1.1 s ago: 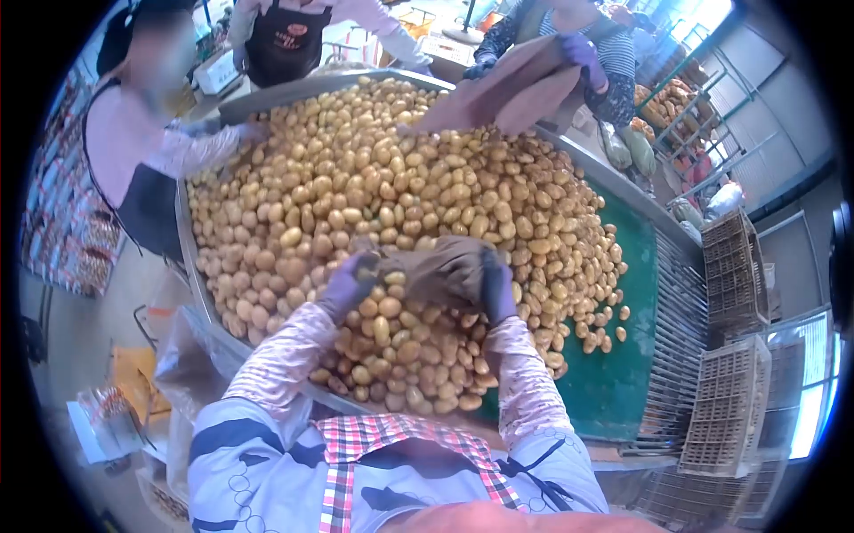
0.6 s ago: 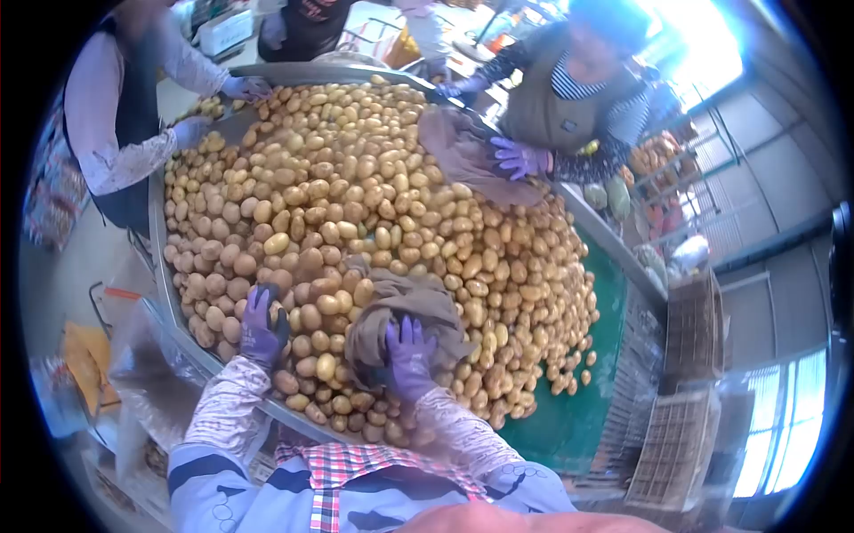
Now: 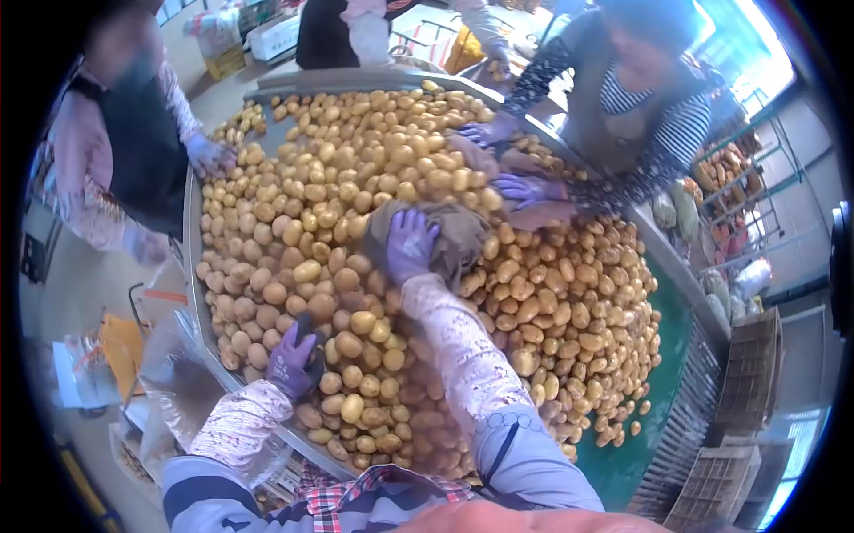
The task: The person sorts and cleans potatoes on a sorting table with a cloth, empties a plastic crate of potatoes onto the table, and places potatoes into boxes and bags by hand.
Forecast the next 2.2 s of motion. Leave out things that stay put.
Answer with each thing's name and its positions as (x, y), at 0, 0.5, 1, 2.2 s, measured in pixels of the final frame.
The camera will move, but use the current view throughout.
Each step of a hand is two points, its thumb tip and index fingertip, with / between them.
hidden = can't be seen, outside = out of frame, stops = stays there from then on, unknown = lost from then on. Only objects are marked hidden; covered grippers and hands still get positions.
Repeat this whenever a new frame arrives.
gray-brown cloth: (438, 240) (494, 360) (505, 280) (460, 353)
right hand: (395, 230)/(399, 214) (563, 366)/(554, 351) (533, 273)/(552, 255) (495, 198)/(505, 176)

